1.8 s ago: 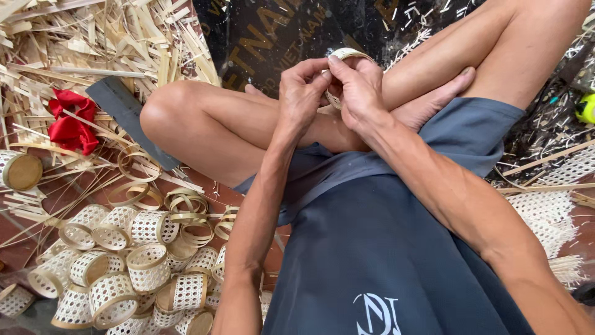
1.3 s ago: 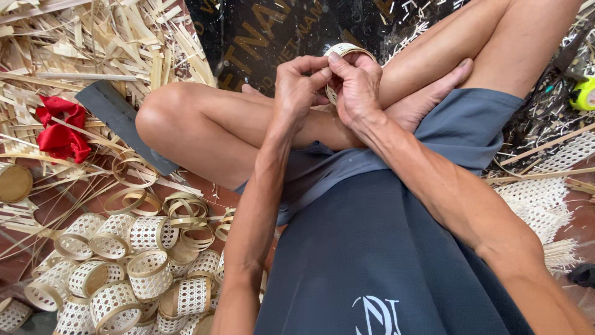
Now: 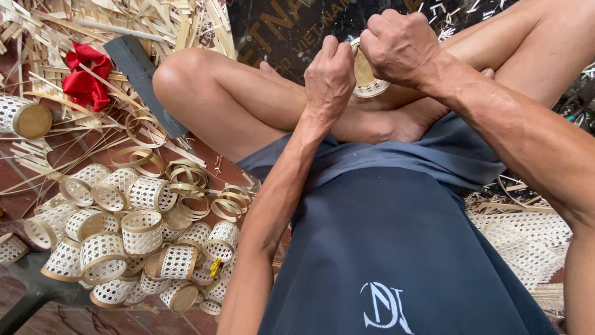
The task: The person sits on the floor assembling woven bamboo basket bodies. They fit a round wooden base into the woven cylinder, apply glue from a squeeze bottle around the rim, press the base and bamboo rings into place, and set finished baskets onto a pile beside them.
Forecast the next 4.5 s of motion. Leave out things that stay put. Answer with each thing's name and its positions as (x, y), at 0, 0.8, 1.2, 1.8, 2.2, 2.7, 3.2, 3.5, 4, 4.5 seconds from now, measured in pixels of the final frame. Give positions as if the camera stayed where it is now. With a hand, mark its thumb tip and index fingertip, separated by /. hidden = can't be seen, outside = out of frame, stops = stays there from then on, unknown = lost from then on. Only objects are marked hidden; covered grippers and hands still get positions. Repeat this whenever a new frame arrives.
woven bamboo basket: (368, 71) (374, 59) (373, 62) (380, 57) (369, 65) (371, 64) (371, 64) (373, 65) (367, 60) (370, 65)
left hand: (353, 46)/(347, 55) (354, 53)/(351, 33) (351, 69)/(350, 41) (334, 62)/(336, 45) (333, 62)/(343, 50) (349, 50)/(353, 38) (354, 57)/(356, 40) (364, 75)/(361, 46) (358, 76)/(359, 50) (354, 73)/(355, 53)
right hand: (361, 44)/(372, 44) (387, 37)/(385, 36) (392, 63)/(395, 36) (410, 52)/(409, 55) (415, 47)/(408, 57) (389, 41)/(390, 42) (388, 37)/(392, 40) (390, 42)/(392, 43) (350, 55)/(349, 50) (357, 76)/(352, 69)

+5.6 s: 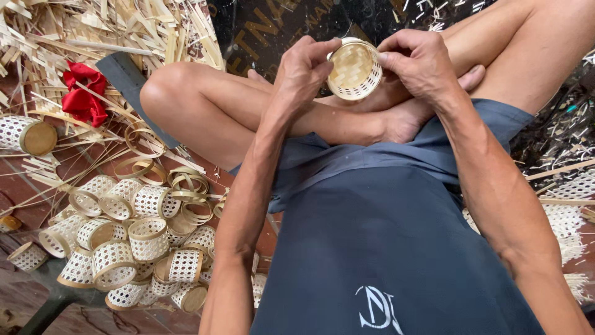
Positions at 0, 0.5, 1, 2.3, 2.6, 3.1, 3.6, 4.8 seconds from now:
woven bamboo basket: (354, 68) (349, 73) (357, 72) (356, 97) (362, 102) (357, 69) (351, 71) (356, 58)
left hand: (331, 64)/(336, 40) (334, 64)/(342, 42) (335, 74)/(338, 45) (369, 101)/(313, 77) (374, 114)/(333, 100) (340, 69)/(334, 55) (333, 68)/(328, 54) (342, 31)/(358, 13)
right hand: (380, 56)/(378, 53) (363, 53)/(375, 58) (386, 62)/(382, 56) (408, 113)/(404, 87) (419, 122)/(412, 92) (377, 60)/(375, 50) (360, 59)/(363, 53) (363, 24)/(379, 27)

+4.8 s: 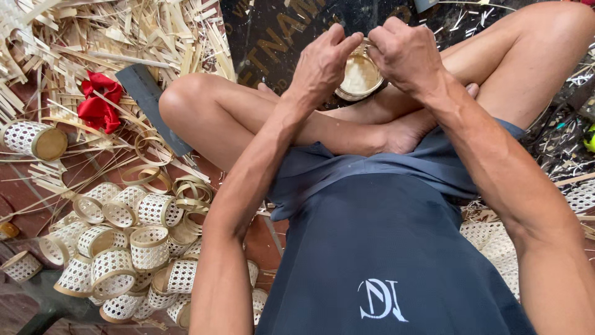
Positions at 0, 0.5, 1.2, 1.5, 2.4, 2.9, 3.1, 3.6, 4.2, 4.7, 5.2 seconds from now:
woven bamboo basket: (359, 74) (357, 78) (370, 112) (382, 117) (397, 115) (441, 123) (430, 161) (405, 196) (412, 196) (411, 200) (384, 186)
glue squeeze bottle with red cap: outside outside outside outside outside outside outside (510, 156) (502, 161) (499, 170) (566, 177)
left hand: (346, 50)/(362, 34) (351, 50)/(361, 39) (377, 123)/(338, 73) (392, 137)/(358, 77) (395, 185)/(382, 78) (417, 204)/(450, 71) (371, 229)/(473, 107) (336, 247)/(432, 153) (347, 243)/(421, 153) (344, 248)/(427, 159) (380, 240)/(371, 122)
right hand: (366, 44)/(381, 47) (364, 44)/(376, 43) (452, 87)/(428, 77) (433, 126)/(432, 106) outside outside outside (497, 180)/(520, 120) (489, 182)/(504, 132) (485, 190)/(497, 139) (547, 199)/(586, 147)

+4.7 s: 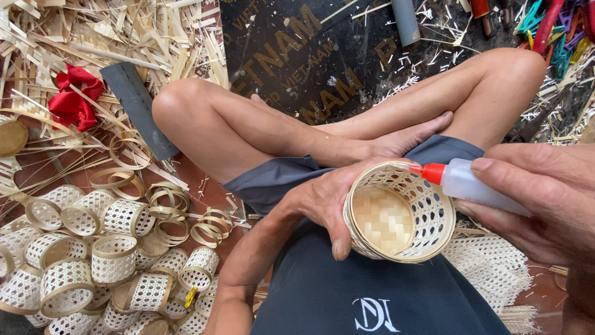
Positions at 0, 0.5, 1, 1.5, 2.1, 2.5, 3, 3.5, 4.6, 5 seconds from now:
woven bamboo basket: (399, 211) (378, 196) (376, 189) (375, 169) (376, 151) (378, 154) (379, 154) (383, 144) (391, 153) (403, 162)
glue squeeze bottle with red cap: (479, 185) (526, 196) (500, 193) (519, 191) (494, 204) (491, 203) (495, 211) (478, 211) (496, 204) (478, 198)
left hand: (337, 256)/(412, 175) (370, 249)/(371, 135) (390, 216)/(348, 138) (384, 182)/(340, 124) (375, 151)/(352, 100) (379, 168)/(356, 102) (380, 198)/(350, 104) (378, 210)/(356, 102) (397, 205)/(361, 112) (411, 202)/(374, 120)
right hand: (464, 204)/(478, 157) (510, 215)/(542, 171) (482, 207)/(504, 173) (493, 207)/(510, 161) (487, 227)/(494, 180) (483, 224)/(487, 179) (483, 232)/(488, 189) (460, 231)/(477, 186) (474, 221)/(491, 177) (460, 218)/(480, 167)

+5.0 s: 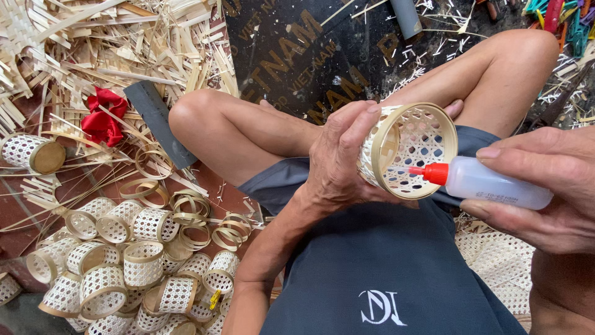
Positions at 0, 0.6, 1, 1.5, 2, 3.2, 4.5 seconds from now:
woven bamboo basket: (407, 151) (410, 152) (413, 159) (405, 192) (401, 210) (406, 206) (390, 189)
glue squeeze bottle with red cap: (490, 182) (485, 183) (479, 193) (501, 195) (380, 172) (400, 173) hidden
left hand: (421, 192)/(373, 111) (420, 199)/(378, 110) (419, 211)/(377, 115) (394, 265)/(379, 131) (389, 281)/(390, 140) (404, 273)/(397, 141) (372, 182)/(356, 157)
right hand: (473, 205)/(487, 150) (464, 204)/(481, 152) (456, 215)/(477, 165) (489, 214)/(496, 168) (415, 234)/(384, 181) (430, 218)/(419, 183) (414, 240)/(395, 191)

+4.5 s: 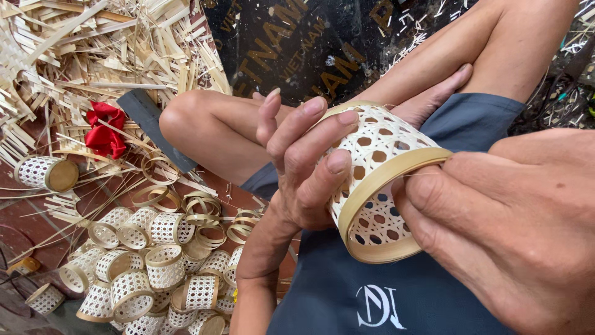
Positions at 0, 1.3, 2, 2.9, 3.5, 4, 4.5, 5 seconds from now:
woven bamboo basket: (386, 181) (301, 79) (317, 79) (319, 86) (320, 90) (313, 80) (308, 88) (302, 87)
glue squeeze bottle with red cap: hidden (522, 66) (477, 67) (411, 73) (437, 84) (455, 118) (435, 120) (424, 118)
left hand: (368, 174)/(342, 151) (253, 112)/(301, 66) (260, 105)/(330, 67) (266, 110)/(328, 78) (263, 110)/(332, 86) (260, 113)/(336, 81) (259, 137)/(312, 77) (254, 118)/(313, 69)
right hand: (417, 234)/(392, 182) (466, 128)/(420, 127) (451, 108)/(400, 123) (400, 90)/(436, 57) (431, 109)/(457, 50) (449, 142)/(476, 85) (437, 142)/(441, 97) (422, 138)/(439, 97)

